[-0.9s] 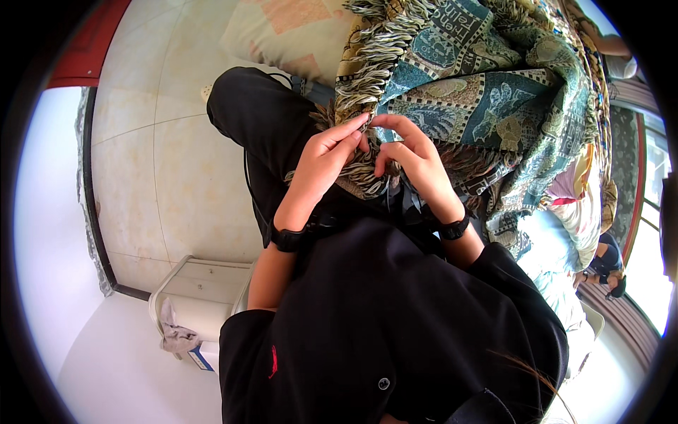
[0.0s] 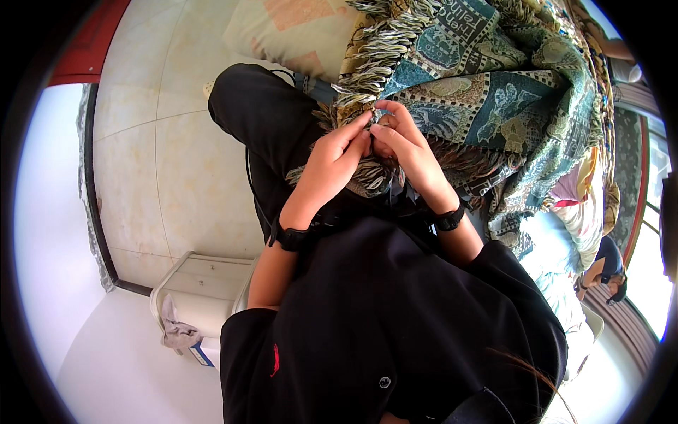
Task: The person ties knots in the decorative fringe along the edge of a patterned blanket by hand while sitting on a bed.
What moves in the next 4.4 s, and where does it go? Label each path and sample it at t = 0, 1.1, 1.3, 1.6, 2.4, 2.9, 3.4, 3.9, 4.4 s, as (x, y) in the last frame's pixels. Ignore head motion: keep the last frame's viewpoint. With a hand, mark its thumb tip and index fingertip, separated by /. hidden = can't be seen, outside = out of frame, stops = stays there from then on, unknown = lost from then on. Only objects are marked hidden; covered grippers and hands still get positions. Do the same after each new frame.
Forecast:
fringe strands of patterned blanket: (373, 120) (361, 130) (358, 130) (364, 129) (362, 134) (363, 134) (371, 137) (363, 131) (368, 132)
left hand: (365, 132)/(368, 111) (352, 130)/(359, 139) (347, 128)/(354, 136) (364, 134)/(367, 142) (372, 153)/(355, 132) (350, 125)/(347, 129) (364, 138)/(364, 136) (359, 129)/(360, 125) (362, 133)/(366, 125)
right hand: (375, 128)/(373, 106) (369, 129)/(372, 129) (369, 127)/(370, 126) (370, 127)/(371, 123) (369, 135)/(370, 128) (370, 138)/(372, 127) (375, 143)/(377, 134) (367, 149)/(371, 146) (363, 149)/(368, 150)

